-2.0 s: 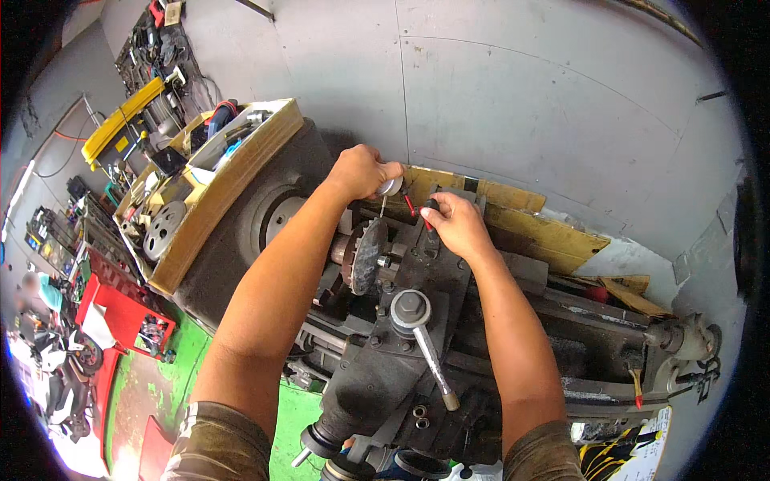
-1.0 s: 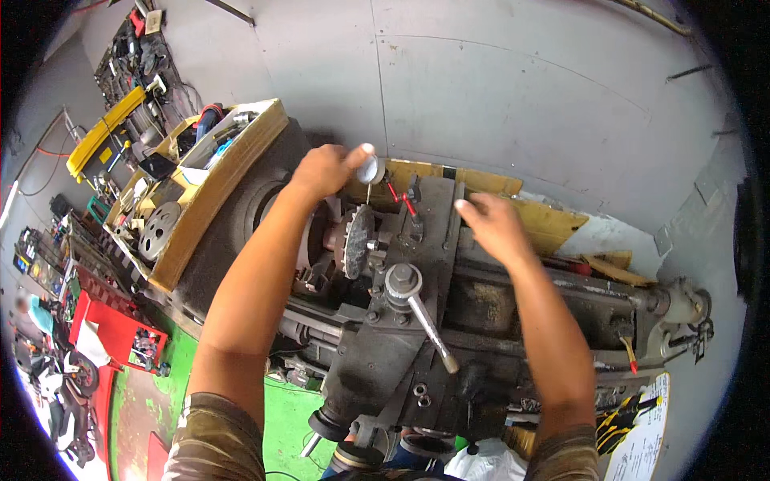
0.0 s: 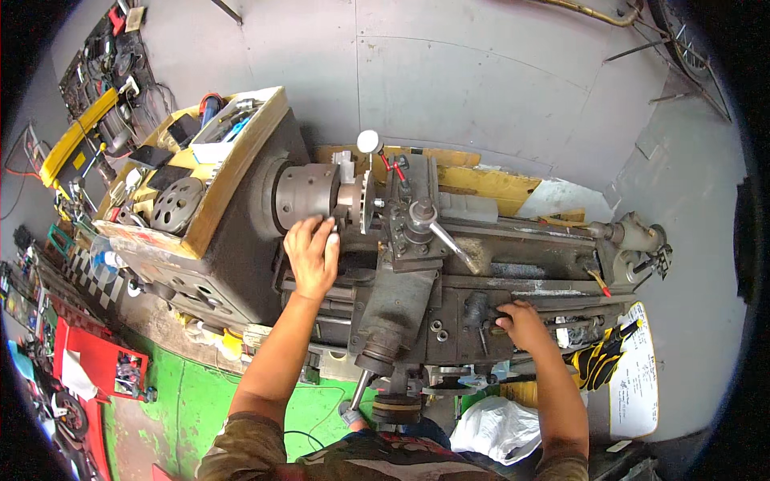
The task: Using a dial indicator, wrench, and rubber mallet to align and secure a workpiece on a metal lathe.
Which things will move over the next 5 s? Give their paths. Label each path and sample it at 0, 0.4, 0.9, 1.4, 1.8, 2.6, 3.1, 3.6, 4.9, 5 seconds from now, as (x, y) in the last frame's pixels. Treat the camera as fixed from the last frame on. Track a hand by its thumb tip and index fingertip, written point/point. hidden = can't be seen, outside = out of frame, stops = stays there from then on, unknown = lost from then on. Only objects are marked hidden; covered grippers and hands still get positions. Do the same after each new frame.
black rubber mallet: (484, 311) (483, 307) (505, 184) (389, 132) (392, 128) (391, 127) (382, 142) (382, 146) (377, 156) (379, 154)
round metal lathe chuck with disc workpiece: (308, 197) (305, 201) (305, 200) (296, 198) (296, 198) (286, 197) (296, 197) (288, 197) stops
left hand: (333, 235)/(328, 220) (317, 192)/(310, 189) (346, 199)/(333, 179) (314, 222)/(306, 227) (348, 162)/(336, 149) (309, 196)/(303, 200) (359, 168)/(343, 151) (362, 204)/(342, 186) (367, 183)/(345, 161) (368, 183)/(346, 162)
right hand: (499, 321)/(502, 308) (497, 315)/(498, 303) (497, 216)/(505, 209) (402, 151)/(415, 150) (404, 152)/(423, 152) (407, 151)/(427, 152) (408, 165)/(423, 164) (408, 170)/(420, 168) stops

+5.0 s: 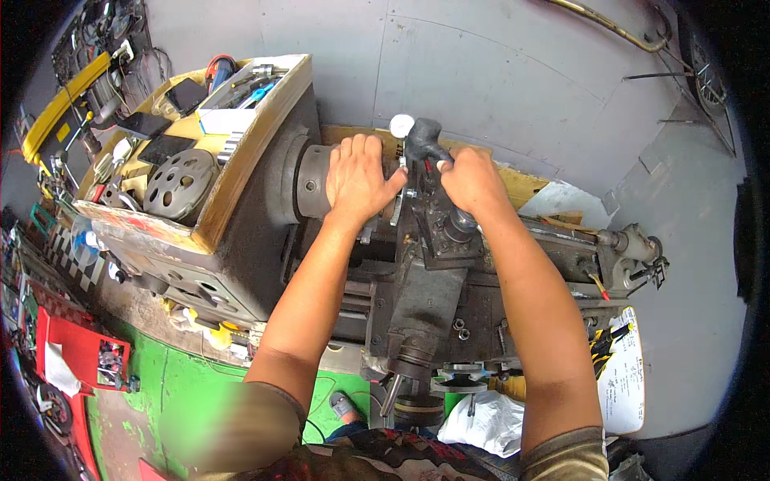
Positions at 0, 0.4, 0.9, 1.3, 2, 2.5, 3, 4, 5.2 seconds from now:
black rubber mallet: (423, 141) (436, 121) (423, 140) (433, 119) (422, 137) (421, 142) (443, 116) stops
left hand: (401, 170)/(378, 145) (401, 169)/(377, 151) (401, 169)/(378, 151) (400, 170)/(376, 148) (402, 169)/(378, 150) (402, 170)/(379, 149) (399, 166)/(378, 147) (371, 223)/(369, 209) (380, 193)/(369, 168)
right hand: (445, 162)/(453, 162) (447, 156)/(455, 156) (444, 159)/(451, 161) (447, 154)/(454, 157) (446, 162)/(452, 158) (447, 160)/(452, 157) (457, 149)/(466, 149) stops

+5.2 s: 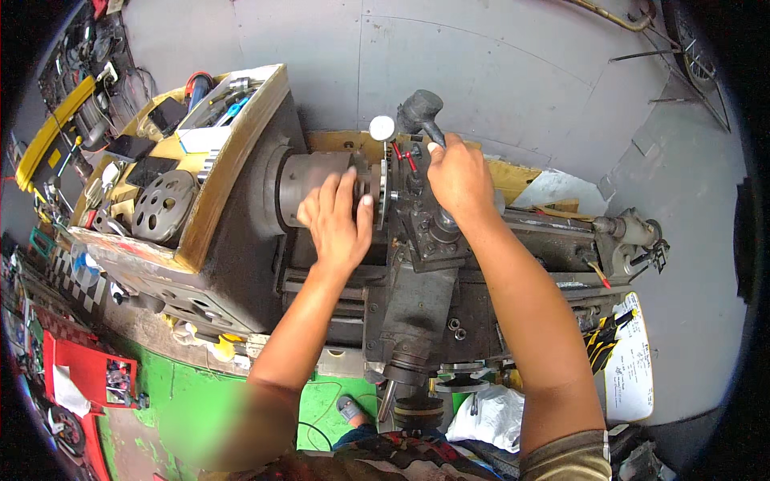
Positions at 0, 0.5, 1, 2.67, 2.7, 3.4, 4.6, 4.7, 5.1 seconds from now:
black rubber mallet: (421, 114) (421, 115) (422, 114) (424, 108) (420, 110) (400, 145) (407, 140) (424, 113) (399, 141)
left hand: (364, 199)/(351, 174) (355, 144)/(343, 130) (356, 200)/(346, 197) (380, 209)/(356, 186) stops
right hand: (437, 149)/(447, 152) (437, 147)/(446, 151) (438, 149)/(447, 151) (431, 150)/(439, 150) (430, 150)/(438, 150) (429, 156)/(438, 157) (433, 160)/(442, 159) (433, 155)/(442, 154) (426, 163)/(434, 160)

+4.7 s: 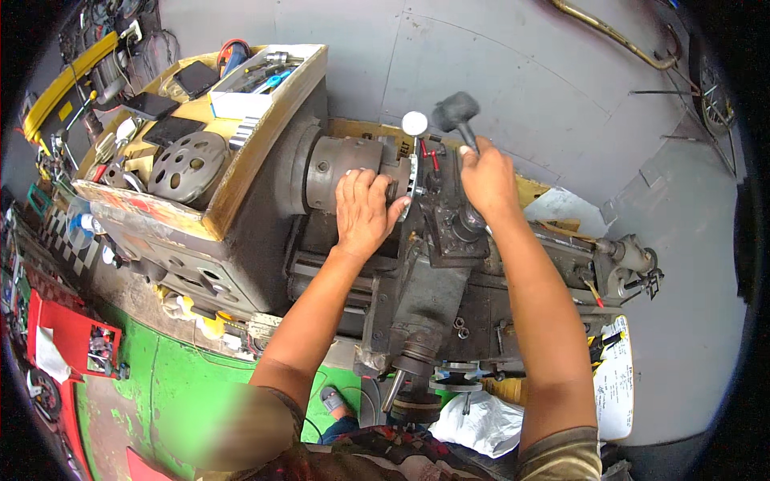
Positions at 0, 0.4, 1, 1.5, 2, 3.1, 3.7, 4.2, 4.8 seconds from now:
black rubber mallet: (457, 115) (429, 138) (460, 114) stops
left hand: (406, 201)/(387, 176) (405, 202)/(385, 175) (394, 200)/(386, 177) (381, 226)/(379, 206) (378, 237)/(366, 248) (377, 232)/(372, 220) (403, 144)/(392, 123) (377, 226)/(370, 228) (379, 134)/(368, 137)

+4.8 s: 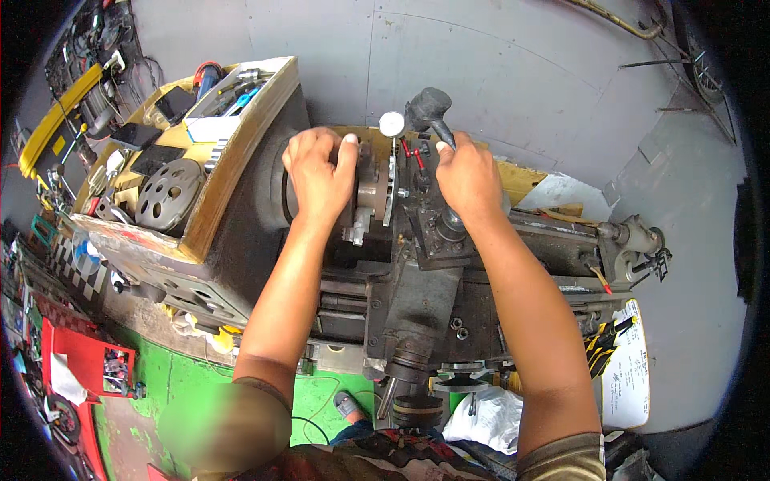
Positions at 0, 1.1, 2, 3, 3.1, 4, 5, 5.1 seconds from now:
black rubber mallet: (430, 112) (413, 131) (407, 138) (407, 139) (407, 143) (435, 110) stops
left hand: (351, 140)/(341, 144) (375, 150)/(359, 126) (389, 193)/(358, 126) (389, 190)/(357, 125) (388, 192)/(358, 127) (376, 134)/(367, 131) (350, 143)/(342, 144) (362, 134)/(353, 132)
right hand: (446, 147)/(456, 149) (438, 153)/(446, 156) (436, 158)/(442, 158) (436, 157)/(444, 157) (432, 163)/(440, 163) (448, 145)/(458, 147) stops

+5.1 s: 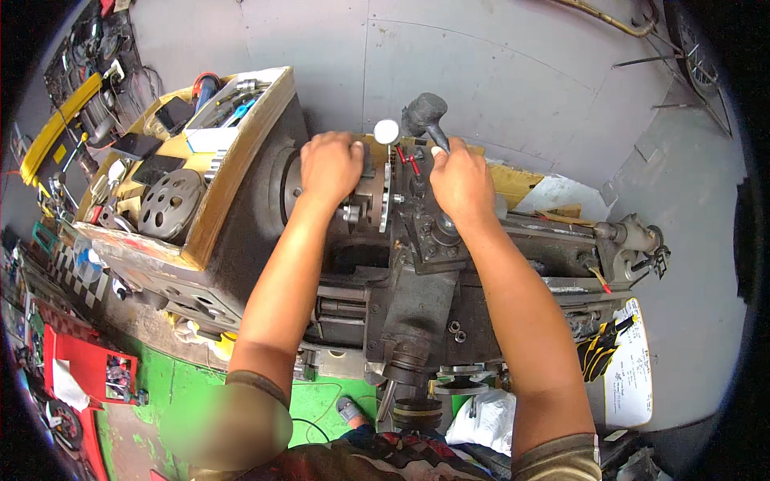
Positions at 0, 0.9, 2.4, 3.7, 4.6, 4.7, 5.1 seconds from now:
black rubber mallet: (426, 117) (423, 117) (409, 136) (594, 190) (473, 320) stops
round metal lathe chuck with disc workpiece: (320, 192) (319, 191) (320, 192) (322, 187) (303, 184) (299, 180) hidden
left hand: (357, 142)/(349, 140) (334, 193)/(329, 203) (385, 197)/(356, 164) (339, 224)/(328, 225) (344, 143)/(330, 131) (339, 141)/(325, 127) (337, 130)/(308, 114)
right hand: (441, 152)/(451, 154) (440, 153)/(450, 155) (430, 161)/(438, 161) (584, 253)/(591, 221) (531, 358)/(536, 349) (548, 370)/(552, 364) (571, 454)/(576, 453)

